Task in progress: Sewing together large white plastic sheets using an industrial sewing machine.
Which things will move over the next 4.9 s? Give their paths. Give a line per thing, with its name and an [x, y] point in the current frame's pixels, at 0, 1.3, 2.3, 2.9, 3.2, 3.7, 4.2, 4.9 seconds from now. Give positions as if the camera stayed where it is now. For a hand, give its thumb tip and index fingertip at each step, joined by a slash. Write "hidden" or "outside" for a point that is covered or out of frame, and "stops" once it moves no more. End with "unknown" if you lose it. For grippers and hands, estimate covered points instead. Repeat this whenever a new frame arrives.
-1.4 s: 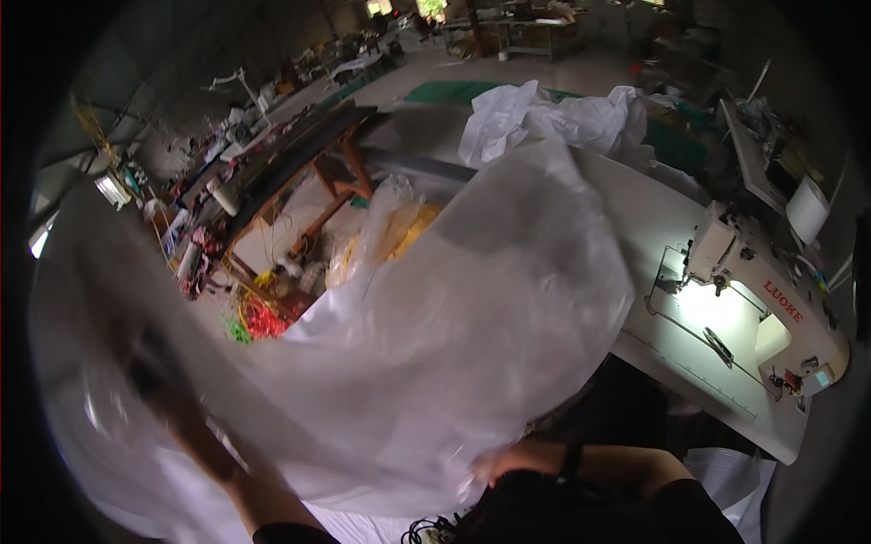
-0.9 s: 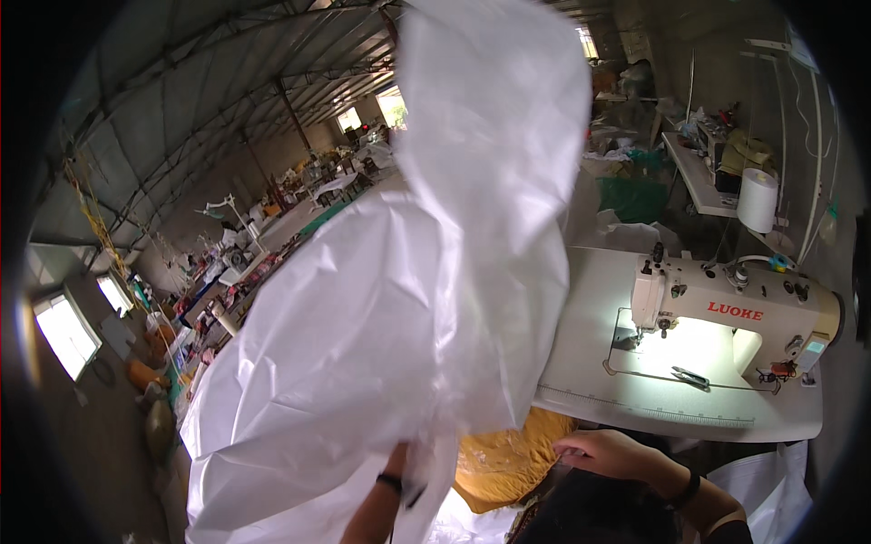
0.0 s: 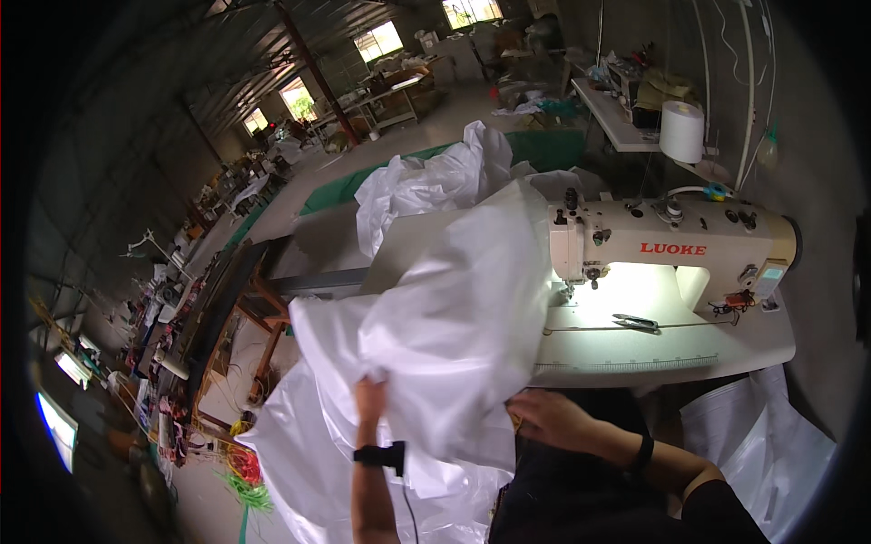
large white plastic bag with clear liner: [401, 367] [399, 421] [360, 452] [378, 429] [351, 417] [364, 380] [378, 390] [432, 393]
left hand: [386, 378]/[374, 375] [440, 410]/[428, 398] [319, 507]/[299, 485] [333, 447]/[329, 441] [297, 427]/[261, 428] [296, 372]/[250, 369] [342, 439]/[344, 432] [503, 461]/[494, 450]
right hand: [526, 433]/[514, 411] [484, 281]/[499, 278] [486, 13]/[476, 24] outside/[519, 1] outside/[516, 5] [554, 8]/[543, 9] [533, 19]/[540, 27] [534, 33]/[545, 45]

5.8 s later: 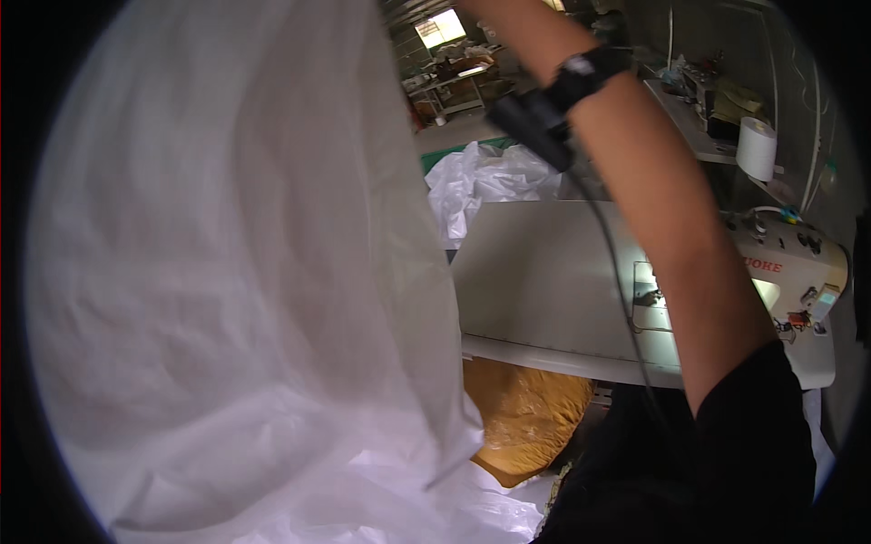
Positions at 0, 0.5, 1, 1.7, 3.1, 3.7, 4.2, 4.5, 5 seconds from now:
large white plastic bag with clear liner: [259, 299] [478, 342] [540, 346] [535, 364] [263, 328] [493, 370] [488, 356] [506, 353] [502, 358]
smaller white woven plastic sheet: [747, 460] [747, 460] [747, 460] hidden [592, 337] [649, 317] [607, 440] [619, 427] [618, 446]
left hand: [264, 472]/[264, 456] [574, 466]/[593, 449] [578, 305]/[562, 274] [547, 295]/[547, 276] [360, 310]/[362, 292] [427, 322]/[442, 314] [554, 324]/[558, 308] [530, 331]/[534, 325] [570, 362]/[570, 341]
right hand: outside [637, 365]/[648, 362] [623, 439]/[615, 441] unknown

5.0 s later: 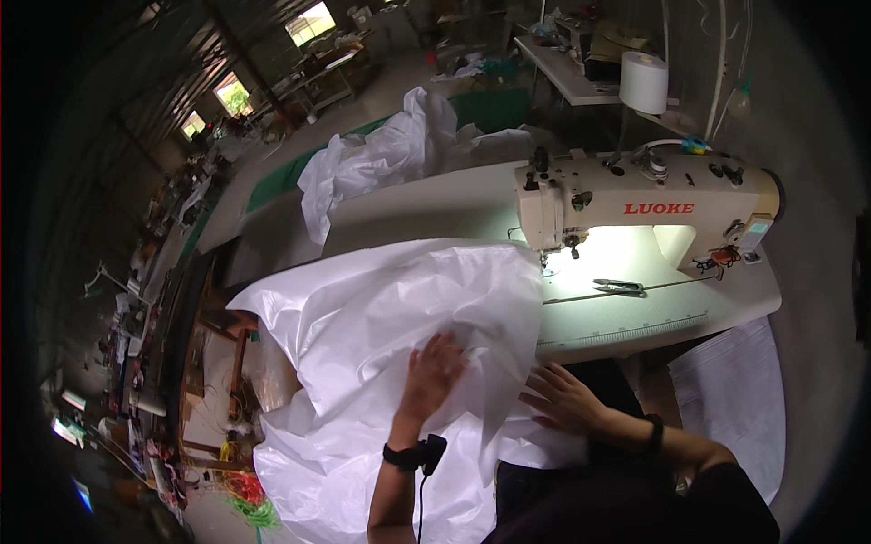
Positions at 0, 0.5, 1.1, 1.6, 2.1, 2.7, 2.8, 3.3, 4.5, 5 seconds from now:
large white plastic bag with clear liner: [381, 374] [386, 382] [398, 417] [420, 405] [399, 374] [410, 385] [413, 387] [429, 390] [430, 380] [420, 381]
smaller white woven plastic sheet: [538, 435] [541, 419] [493, 327] [493, 327] [562, 408] [567, 422] [576, 424] [587, 428] [580, 430] [575, 432]
left hand: [456, 360]/[450, 337] [450, 284]/[443, 275] [361, 308]/[348, 301] [381, 277]/[357, 282] [462, 235]/[456, 235] [489, 273]/[483, 270] [497, 280]/[490, 277] [538, 299]/[538, 290] [544, 294]/[551, 289] [550, 303]/[557, 296]
right hand: [536, 415]/[524, 392] [575, 445]/[578, 440] [487, 463]/[489, 434] [500, 477]/[490, 457] [514, 386]/[511, 401] [543, 417]/[547, 409] [552, 429]/[557, 418] [563, 380]/[559, 388] [568, 387]/[562, 359] [562, 364]/[567, 354]

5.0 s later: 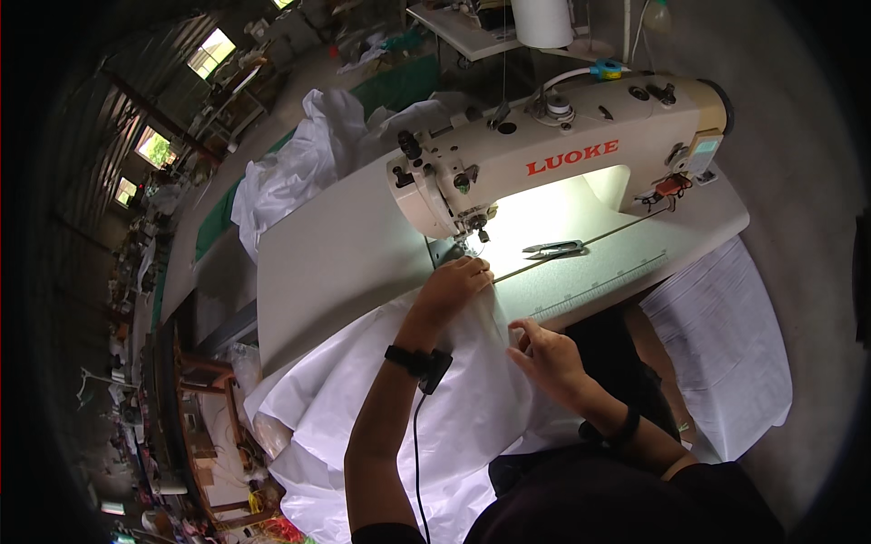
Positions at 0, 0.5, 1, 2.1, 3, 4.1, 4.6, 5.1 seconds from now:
large white plastic bag with clear liner: [374, 401] [369, 402] [370, 395] [378, 391] [369, 389] [384, 423] [386, 440] [386, 435]
smaller white woven plastic sheet: [542, 419] [544, 420] [551, 413] [565, 384] [576, 387] [526, 417] [525, 424] [547, 388]
left hand: [484, 284]/[490, 275] [475, 290]/[477, 279] [487, 304]/[470, 269] [475, 282]/[473, 258] [471, 289]/[474, 266] [452, 470]/[434, 464] [428, 510]/[426, 498] [445, 519]/[450, 513]
right hand: [512, 348]/[515, 335] [508, 348]/[497, 326] [507, 328]/[498, 308] [492, 237]/[496, 242] [542, 307]/[531, 302] [526, 440]/[514, 426] [554, 392]/[547, 381] [546, 330]/[549, 302]

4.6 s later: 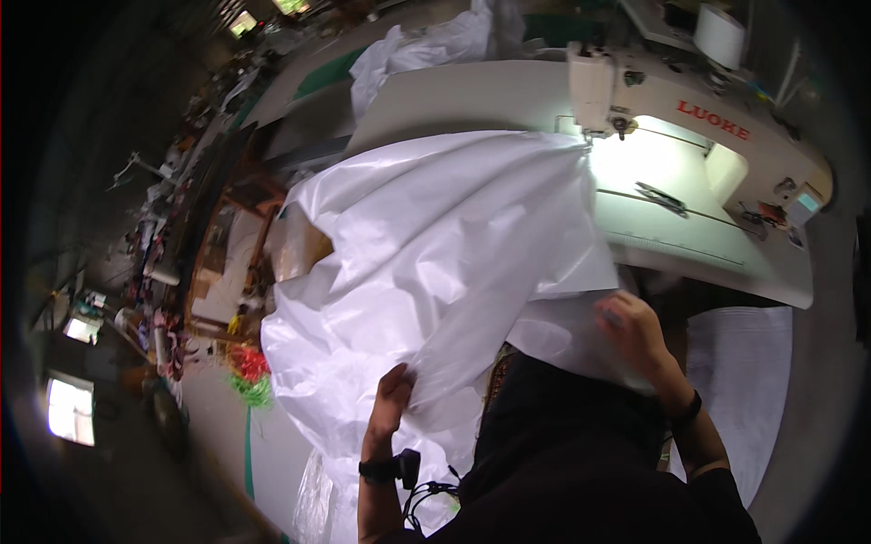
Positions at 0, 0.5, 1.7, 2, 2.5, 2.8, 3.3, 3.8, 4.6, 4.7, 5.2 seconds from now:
large white plastic bag with clear liner: [415, 292] [430, 274] [440, 298] [437, 278] [456, 262] [443, 254] [455, 238] [439, 221] [441, 266] [440, 257] [455, 247]
smaller white woven plastic sheet: [572, 326] [585, 326] [583, 428] [551, 439] [577, 423] [568, 423] [563, 394] [571, 311] [579, 335] [576, 338] [566, 340]
left hand: [411, 385]/[416, 372] [432, 393]/[437, 392] [525, 435]/[530, 424] [542, 434]/[555, 428] [544, 429]/[555, 420] [575, 217]/[585, 203] [511, 229]/[511, 198] [522, 152]/[519, 126] [482, 357]/[482, 352] [489, 363]/[487, 359] [546, 398]/[545, 387]
right hand: [599, 326]/[599, 312] [610, 278]/[625, 256] [590, 378]/[581, 377] [560, 323]/[544, 312] [584, 309]/[602, 277] [589, 322]/[598, 278] [580, 295]/[584, 258] [578, 202]/[582, 182] [593, 406]/[607, 401] [586, 422]/[603, 417] [550, 422]/[548, 416]

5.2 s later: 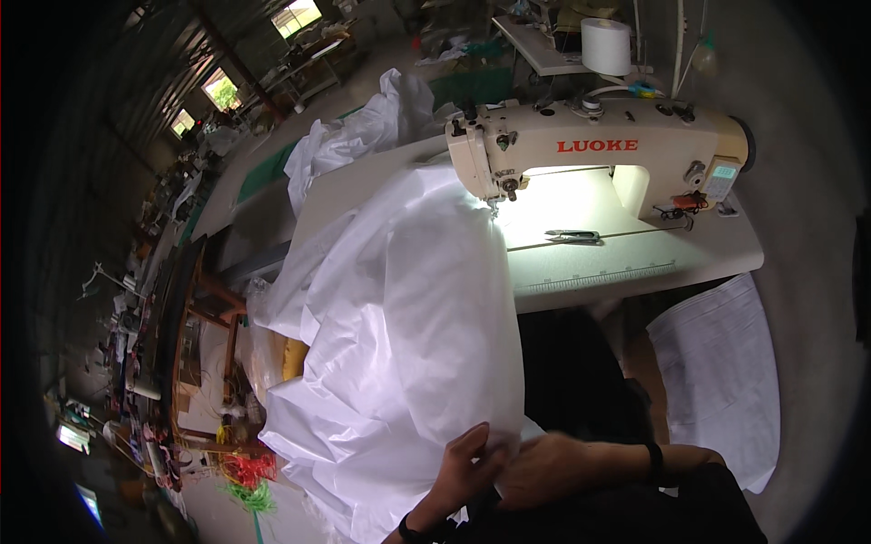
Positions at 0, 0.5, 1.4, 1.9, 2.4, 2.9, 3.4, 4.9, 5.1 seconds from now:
large white plastic bag with clear liner: [388, 340] [388, 327] [396, 296] [396, 316] [393, 328] [397, 319] [402, 320] [390, 300] [386, 284]
smaller white woven plastic sheet: [510, 394] [513, 366] [515, 304] [528, 356] [532, 349] [532, 349] [518, 356] [499, 292] [496, 262]
left hand: [503, 450]/[500, 441] [516, 447]/[517, 442] [498, 358]/[482, 323] [474, 406]/[470, 390] [429, 411]/[428, 403] [501, 421]/[498, 413] [515, 416]/[510, 412] [433, 301]/[411, 269] [434, 269]/[412, 243]
right hand: [515, 469]/[512, 464] [516, 329]/[520, 293] [530, 298]/[533, 273] [552, 383]/[562, 376] [498, 416]/[502, 407] [509, 455]/[517, 443] [528, 424]/[541, 426] [515, 332]/[510, 300] [507, 287]/[506, 265]

